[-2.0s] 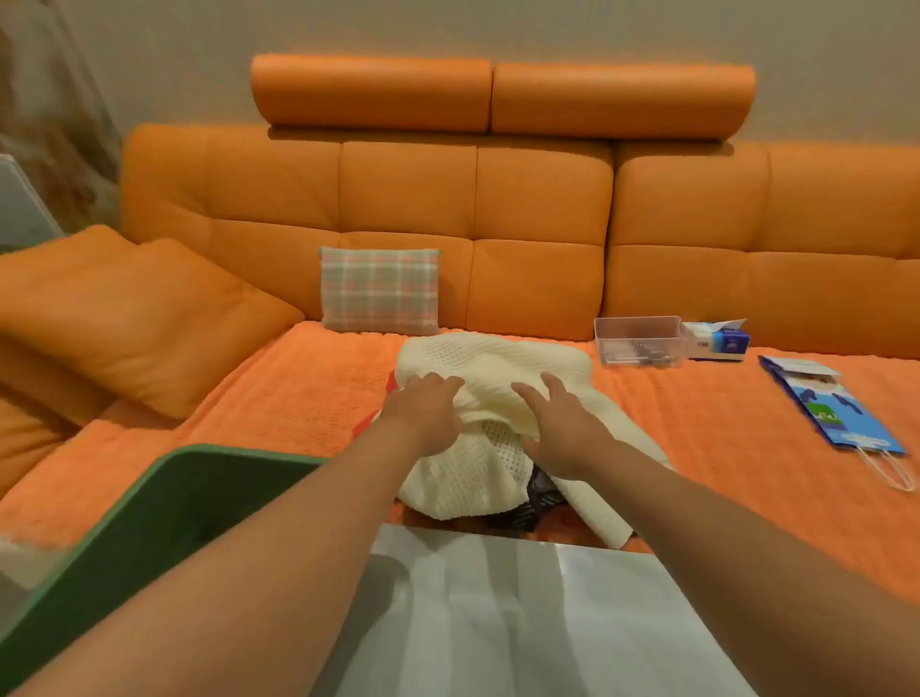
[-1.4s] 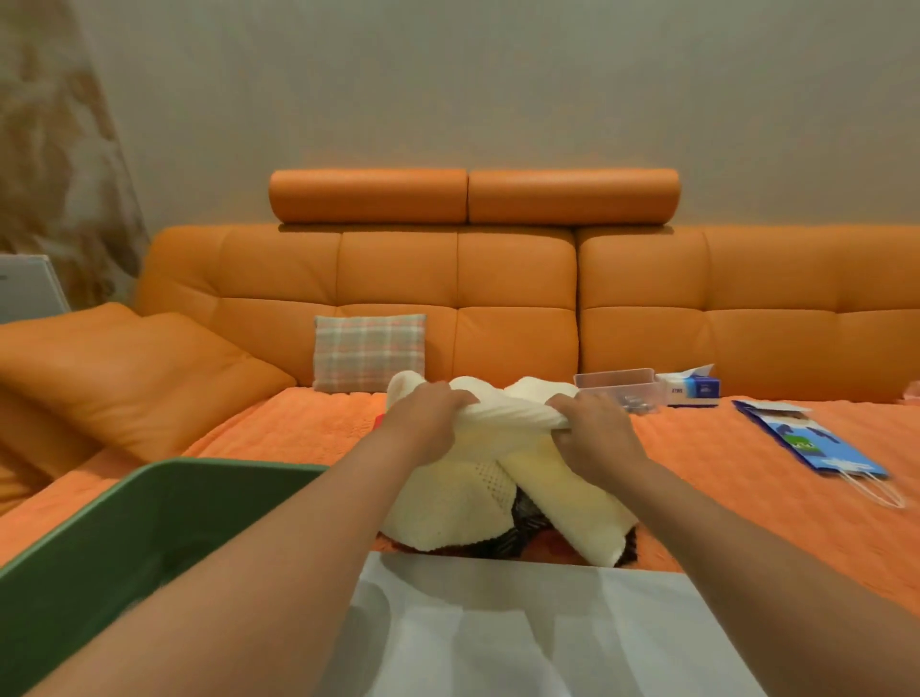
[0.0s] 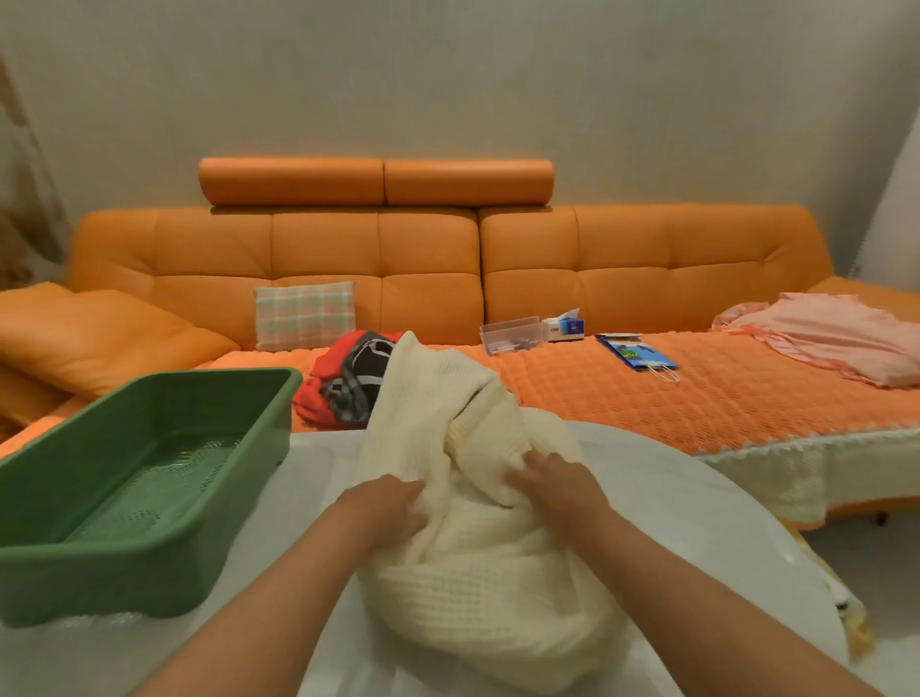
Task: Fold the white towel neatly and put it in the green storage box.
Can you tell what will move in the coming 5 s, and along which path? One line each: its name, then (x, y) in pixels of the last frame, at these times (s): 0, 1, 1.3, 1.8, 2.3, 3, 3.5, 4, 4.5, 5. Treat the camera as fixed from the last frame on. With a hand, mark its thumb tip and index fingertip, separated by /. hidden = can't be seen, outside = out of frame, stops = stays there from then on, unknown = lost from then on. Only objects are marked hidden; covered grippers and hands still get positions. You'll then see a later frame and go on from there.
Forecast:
white waffle-knit towel: (477, 517) (516, 568) (502, 581) (508, 586) (511, 529) (538, 525) (502, 534) (536, 502) (527, 494) (492, 629)
left hand: (427, 514)/(425, 476) (377, 530)/(410, 481) (354, 553)/(340, 565) (360, 547)/(376, 518) (333, 484)/(348, 457) (347, 531)/(373, 507) (339, 503)/(357, 498) (377, 573)/(398, 509) (295, 505)/(322, 466) (364, 562)/(345, 574)
right hand: (528, 489)/(508, 470) (536, 489)/(517, 480) (537, 482)/(503, 443) (512, 524)/(491, 521) (548, 474)/(536, 449) (598, 509)/(593, 478) (507, 502)/(502, 503) (470, 564)/(463, 534) (500, 522)/(493, 528) (501, 581)/(480, 593)

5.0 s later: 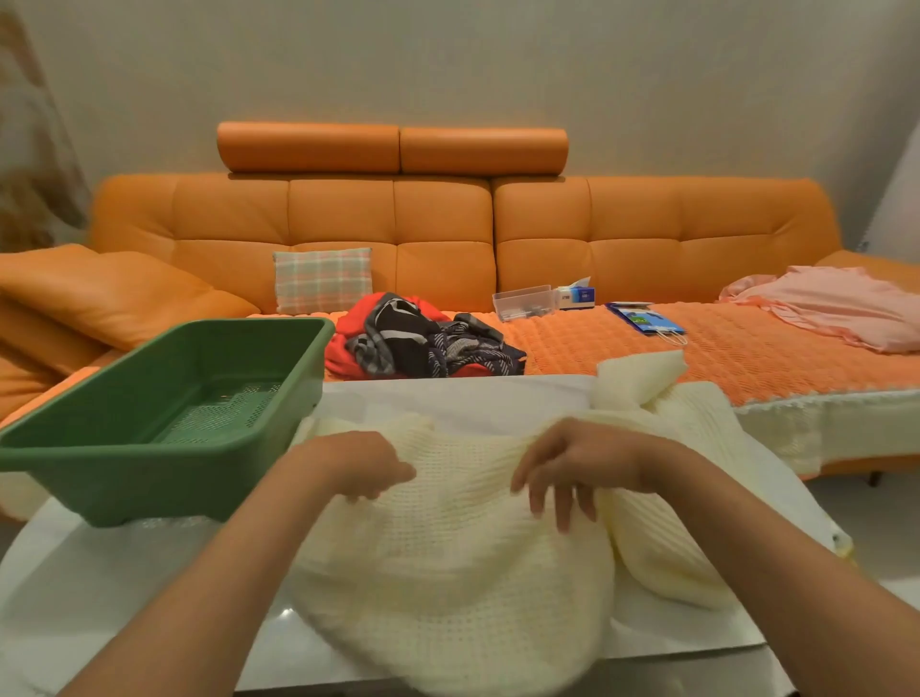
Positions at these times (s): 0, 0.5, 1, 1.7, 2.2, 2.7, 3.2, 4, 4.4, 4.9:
white waffle-knit towel: (525, 525) (523, 500) (550, 489) (554, 481) (564, 479) (543, 456) (591, 462) (604, 438) (579, 473) (534, 509)
left hand: (411, 470)/(391, 484) (459, 465)/(425, 443) (586, 446)/(553, 410) (636, 432)/(626, 378) (648, 413)/(627, 367) (619, 478)/(589, 432) (542, 439)/(551, 422) (417, 480)/(415, 431) (367, 398)/(388, 398) (365, 455)/(376, 446)
right hand: (534, 481)/(516, 492) (568, 445)/(557, 425) (611, 428)/(634, 394) (653, 411)/(638, 420) (688, 377)/(686, 355) (675, 416)/(661, 359) (643, 437)/(603, 404) (503, 407)/(490, 420) (476, 439)/(495, 452) (433, 467)/(431, 437)

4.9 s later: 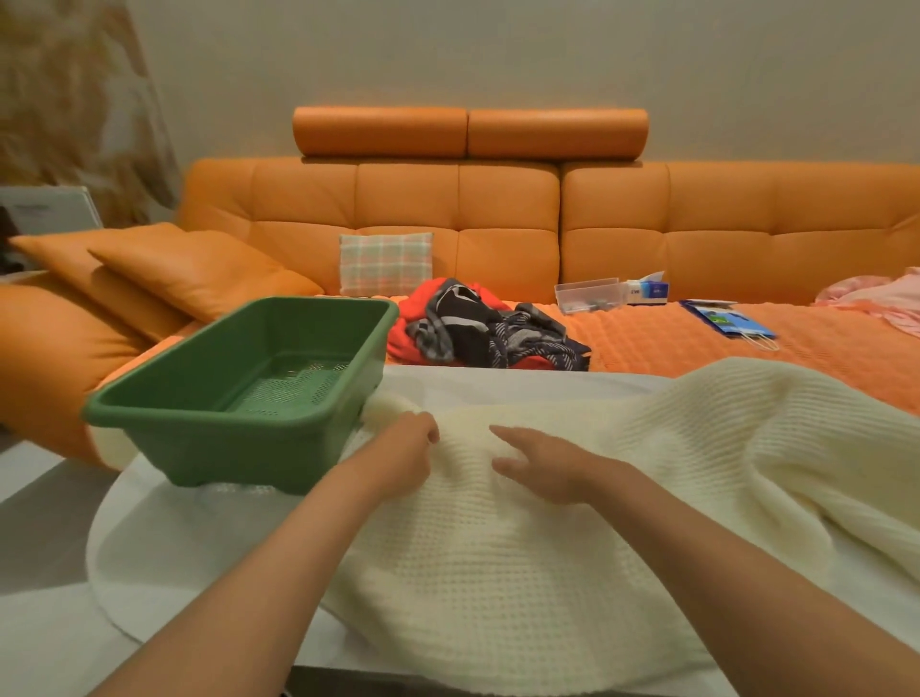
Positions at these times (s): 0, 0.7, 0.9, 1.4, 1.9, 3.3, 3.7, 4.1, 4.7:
white waffle-knit towel: (604, 517) (592, 487) (609, 491) (713, 517) (706, 501) (644, 502) (611, 494) (592, 485) (624, 471)
left hand: (427, 442)/(437, 434) (365, 517)/(324, 512) (347, 508)/(347, 504) (627, 405)/(634, 402) (620, 557)/(594, 477) (530, 429)/(531, 422) (514, 400)/(508, 385) (499, 419)/(492, 387) (537, 380)/(527, 346)
right hand: (495, 460)/(493, 429) (439, 504)/(463, 455) (436, 511)/(460, 459) (635, 389)/(612, 414) (683, 496)/(699, 499) (641, 402)/(613, 390) (600, 396)/(597, 397) (589, 385)/(581, 384) (645, 353)/(642, 324)

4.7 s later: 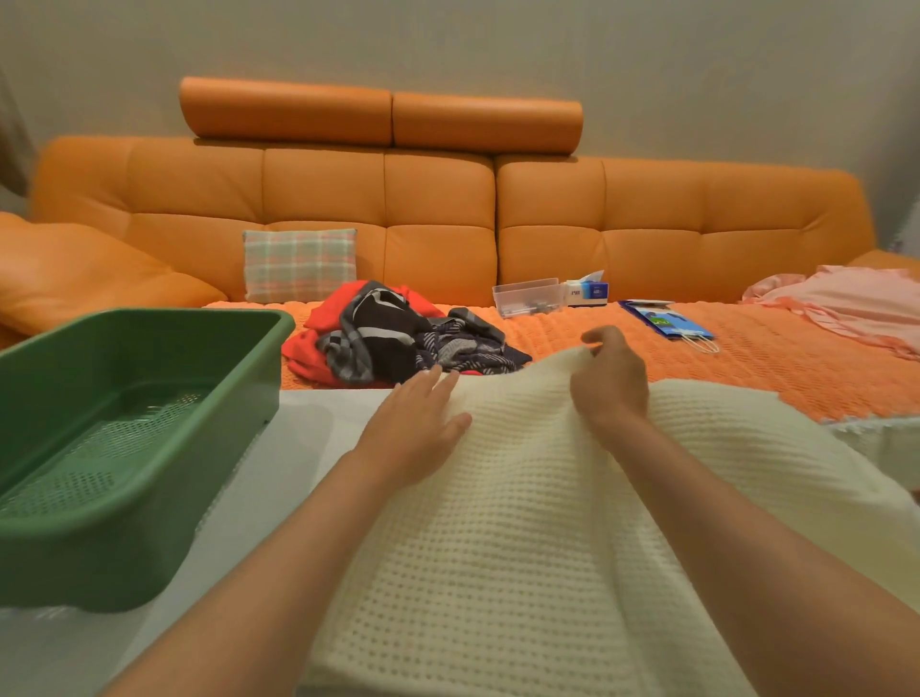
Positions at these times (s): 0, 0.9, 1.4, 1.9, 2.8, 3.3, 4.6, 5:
white waffle-knit towel: (575, 517) (632, 532) (645, 542) (538, 555) (515, 565) (509, 554) (578, 536) (516, 517)
left hand: (466, 411)/(455, 366) (451, 516)/(442, 496) (450, 578)/(437, 540) (332, 565)/(296, 526) (493, 486)/(476, 450) (497, 511)/(478, 450) (628, 424)/(641, 414) (608, 487)/(606, 469)
right hand: (593, 369)/(588, 334) (545, 525)/(541, 526) (604, 555)/(572, 512) (431, 639)/(414, 573) (527, 469)/(538, 438) (536, 440)/(531, 415) (761, 415)/(732, 371) (653, 486)/(650, 447)

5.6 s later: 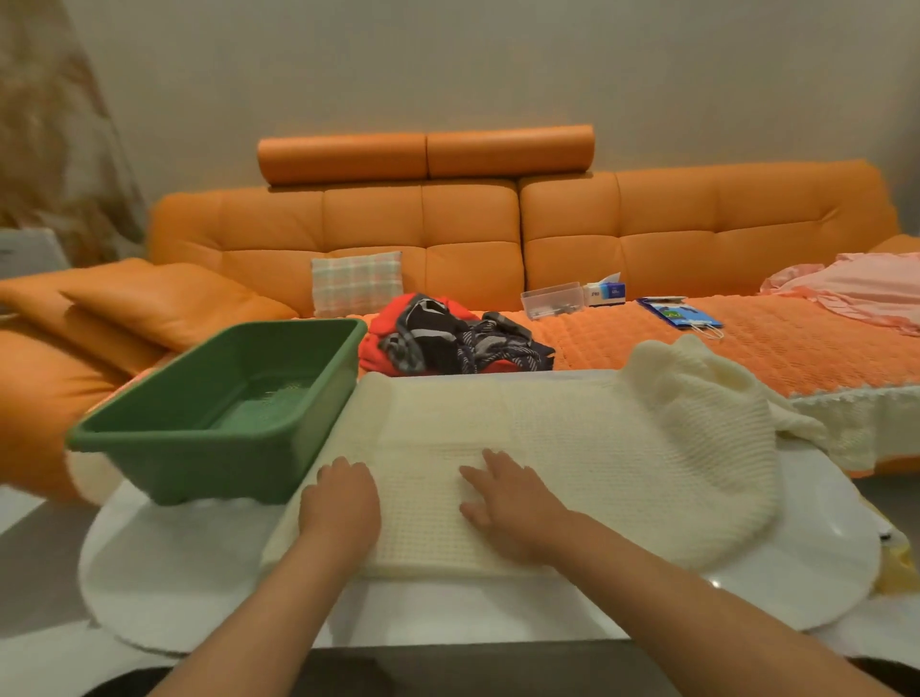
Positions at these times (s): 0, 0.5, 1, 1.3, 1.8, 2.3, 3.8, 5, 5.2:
white waffle-knit towel: (539, 460) (554, 472) (608, 467) (648, 467) (640, 464) (615, 456) (521, 477) (543, 461) (545, 465)
left hand: (353, 489)/(361, 479) (360, 461)/(362, 473) (616, 374)/(610, 363) (632, 448)/(637, 430) (556, 563)/(583, 508) (562, 479)/(544, 437) (471, 440)/(467, 410) (615, 531)/(631, 505) (607, 478)/(623, 492)
right hand: (464, 499)/(466, 461) (453, 512)/(458, 470) (638, 377)/(619, 368) (667, 473)/(683, 446) (726, 469)/(709, 428) (640, 502)/(613, 462) (586, 428)/(555, 438) (706, 469)/(693, 483) (697, 513)/(707, 534)

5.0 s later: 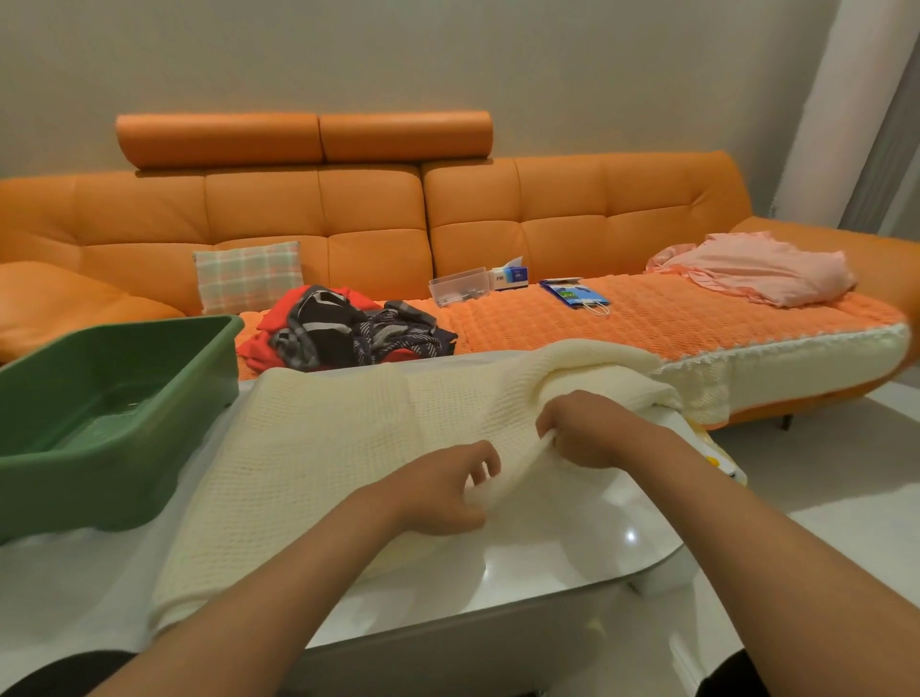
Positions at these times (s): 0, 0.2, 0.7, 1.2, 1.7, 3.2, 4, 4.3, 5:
white waffle-knit towel: (417, 446) (417, 449) (424, 460) (440, 454) (467, 450) (440, 458) (514, 448) (548, 442) (491, 440)
left hand: (484, 505)/(499, 478) (476, 455)/(491, 467) (462, 519)/(455, 463) (505, 379)/(520, 370) (525, 383)/(519, 366) (222, 519)/(188, 523) (467, 344)/(447, 343) (539, 389)/(534, 383) (422, 454)/(379, 438)
right hand: (568, 436)/(556, 450) (558, 478)/(564, 496) (495, 564)/(467, 465) (560, 394)/(556, 372) (566, 415)/(573, 403) (345, 503)/(371, 453) (492, 352)/(483, 356) (559, 382)/(567, 400) (468, 463)/(480, 427)

